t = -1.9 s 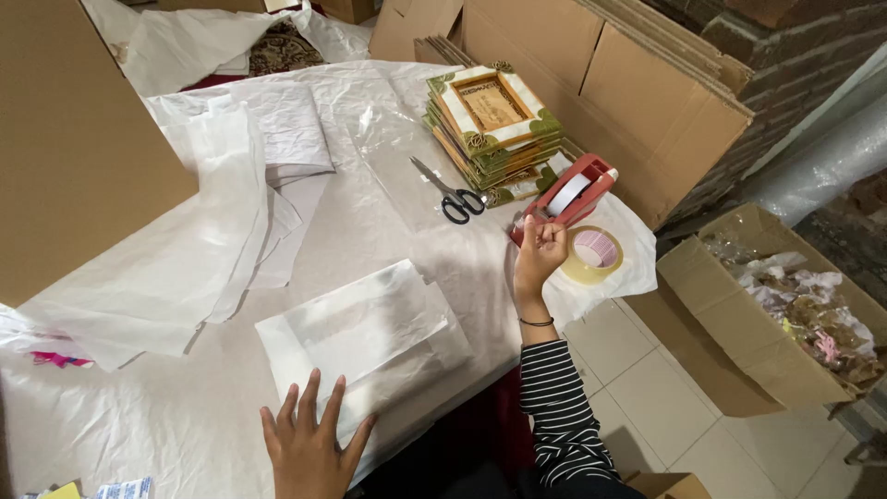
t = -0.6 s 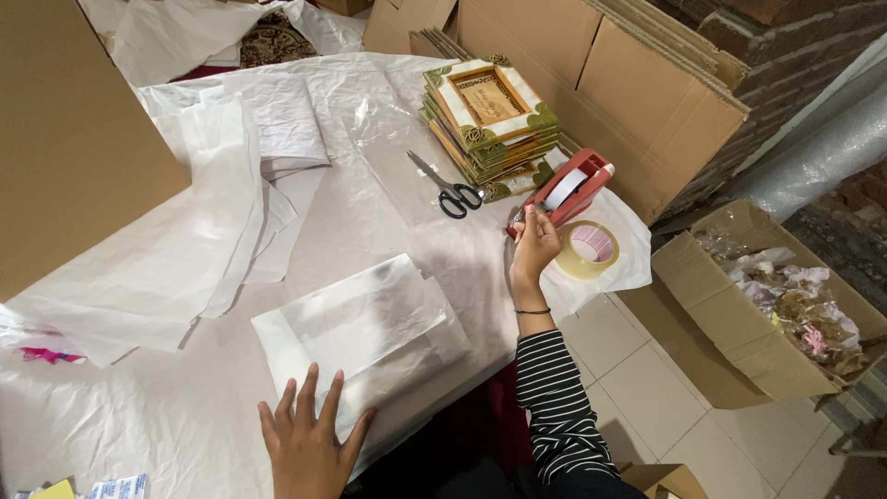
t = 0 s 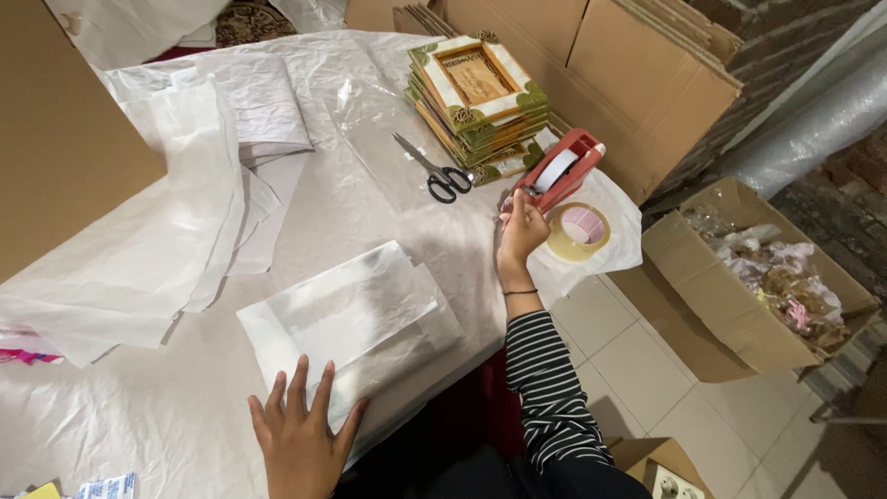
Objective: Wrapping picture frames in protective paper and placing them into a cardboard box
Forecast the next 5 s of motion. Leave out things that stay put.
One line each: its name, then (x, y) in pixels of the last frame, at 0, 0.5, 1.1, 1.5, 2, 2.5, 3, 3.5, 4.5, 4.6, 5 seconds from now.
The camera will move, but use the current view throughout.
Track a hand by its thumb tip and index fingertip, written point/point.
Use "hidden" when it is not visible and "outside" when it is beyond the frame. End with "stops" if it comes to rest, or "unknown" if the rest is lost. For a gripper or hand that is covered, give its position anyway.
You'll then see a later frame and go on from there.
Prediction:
right hand: (518, 191)/(507, 207) (521, 191)/(509, 210) (520, 191)/(509, 210) (521, 194)/(511, 214) (520, 194)/(509, 216) (517, 197)/(509, 225) (482, 191)/(476, 197) (354, 354)/(370, 357) (349, 342)/(356, 342) (345, 345)/(362, 348) (363, 351)/(370, 359)

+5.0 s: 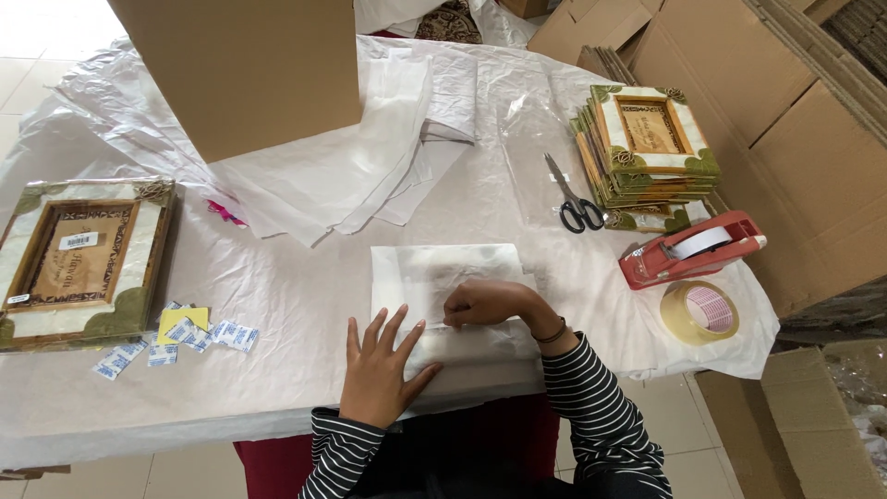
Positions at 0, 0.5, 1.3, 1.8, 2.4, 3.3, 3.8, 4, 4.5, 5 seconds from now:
white paper-wrapped frame: (452, 316) (452, 316) (452, 316) (452, 316) (452, 316) (452, 316) (452, 316) (452, 316) (457, 307) (485, 283)
left hand: (438, 366)/(424, 324) (438, 366)/(424, 323) (444, 366)/(446, 325) (445, 368)/(444, 329) (444, 370)/(444, 332) (442, 370)/(445, 330) (445, 374)/(446, 329) (443, 373)/(445, 330) (442, 372)/(438, 334) (445, 364)/(424, 320)
right hand: (456, 322)/(459, 332) (449, 322)/(466, 326) (446, 321)/(471, 319) (450, 326)/(472, 309) (461, 323)/(478, 316) (475, 309)/(477, 299) (462, 359)/(474, 324) (499, 336)/(514, 327) (517, 303)/(512, 297) (548, 280)/(551, 272)

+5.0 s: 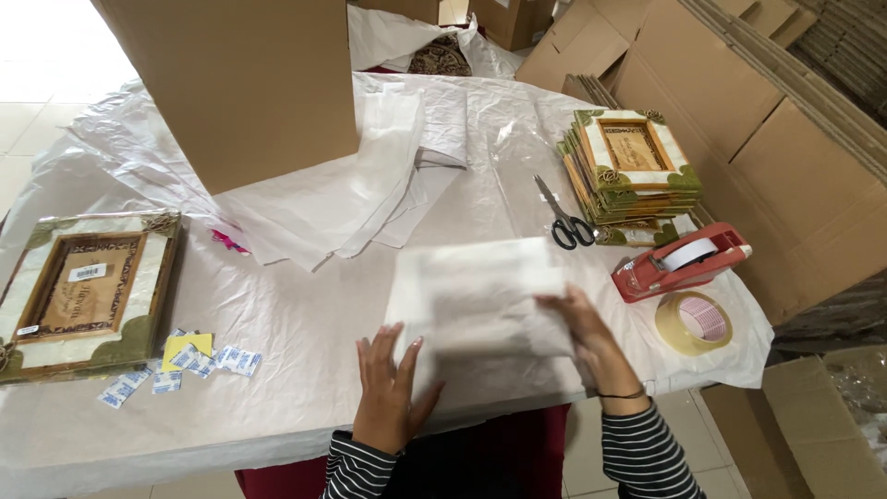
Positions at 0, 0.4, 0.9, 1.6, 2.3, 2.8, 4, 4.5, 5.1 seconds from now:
white paper-wrapped frame: (478, 302) (543, 133) (471, 103) (458, 127) (444, 122) stops
left hand: (442, 383)/(420, 339) (442, 380)/(418, 337) (447, 378)/(419, 339) (445, 378)/(416, 340) (449, 376)/(421, 339) (449, 375)/(422, 342) (181, 371)/(145, 361) (172, 366)/(108, 362) (176, 362)/(104, 357)
right hand: (539, 296)/(542, 288) (580, 177)/(588, 161) (463, 129)/(487, 140) (486, 144)/(490, 161) (443, 157)/(448, 171) (463, 118)/(465, 128) (423, 168)/(419, 156) (392, 233)/(376, 195) (352, 247)/(335, 214)

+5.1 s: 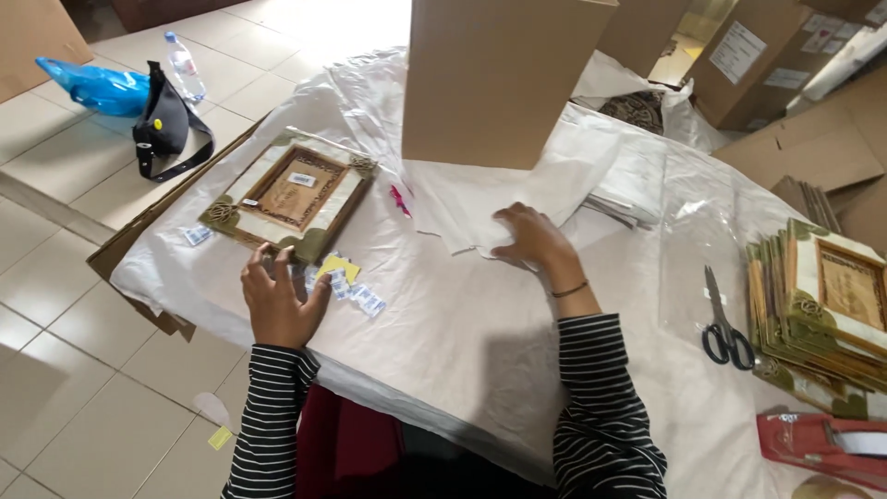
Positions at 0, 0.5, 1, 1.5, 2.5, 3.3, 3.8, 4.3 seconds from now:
white wrapping paper sheet: (506, 194) (506, 194) (514, 188) (515, 187) (510, 197) (605, 238) (624, 300) (567, 352)
left hand: (327, 280)/(287, 251) (454, 255)/(443, 212) (440, 208)/(448, 176) (445, 199)/(452, 167) (437, 205)/(443, 171) (432, 195)/(442, 166) (424, 210)/(443, 185) (437, 231)/(468, 201)
right hand: (494, 255)/(493, 219) (480, 240)/(471, 230) (491, 236)/(491, 229) (496, 212)/(494, 211) (601, 220)/(602, 222) (753, 320)/(768, 339) outside/(653, 456) outside

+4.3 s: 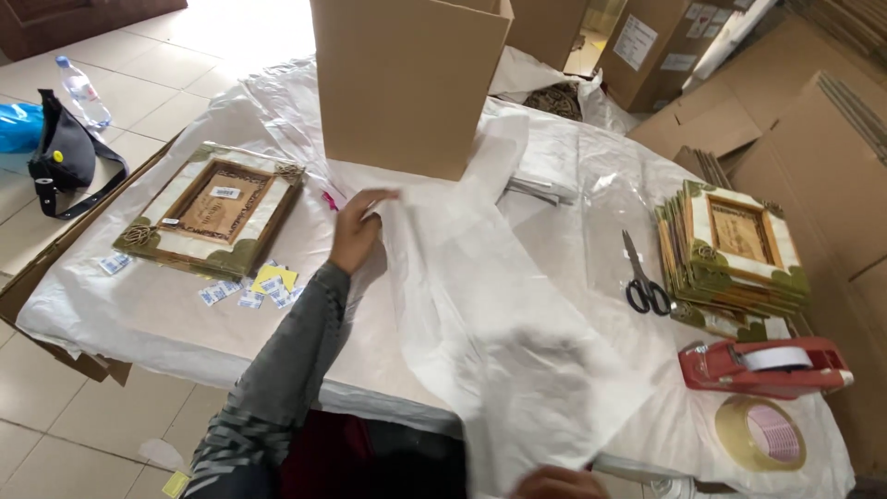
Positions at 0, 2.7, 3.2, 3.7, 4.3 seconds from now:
white wrapping paper sheet: (506, 326) (509, 276) stops
green-cornered picture frame with barcode: (219, 204) (226, 206) (238, 196) (213, 185) (351, 214)
left hand: (371, 230)/(397, 197) (165, 237)/(119, 245) (162, 217)/(131, 229) (130, 227)/(100, 231) (244, 259)/(227, 254)

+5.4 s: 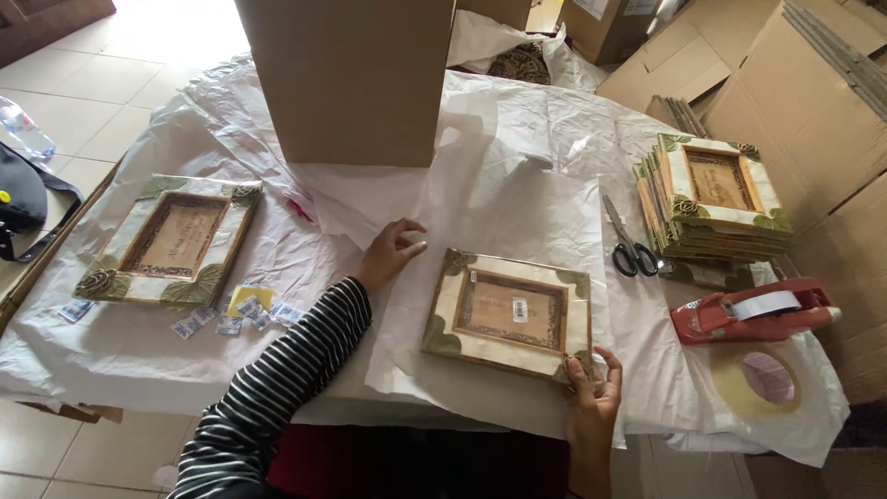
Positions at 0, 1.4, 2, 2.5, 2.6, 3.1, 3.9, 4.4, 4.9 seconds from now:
green-cornered picture frame with barcode: (511, 312) (488, 304) (488, 299) (491, 296) (491, 296) (491, 296) (493, 296) (489, 277) (490, 274)
left hand: (425, 247)/(422, 233) (400, 271)/(405, 247) (397, 271)/(403, 246) (404, 272)/(404, 246) (405, 272)/(405, 249) (430, 293)/(426, 254) (430, 362)/(447, 272) (443, 331)/(445, 270) (444, 328)/(442, 269)
right hand: (574, 363)/(594, 349) (527, 356)/(550, 326) (514, 360)/(550, 321) (513, 356)/(550, 319) (513, 358)/(551, 321) (513, 366)/(565, 316) (575, 363)/(629, 342) (539, 341)/(545, 305) (547, 338)/(575, 309)

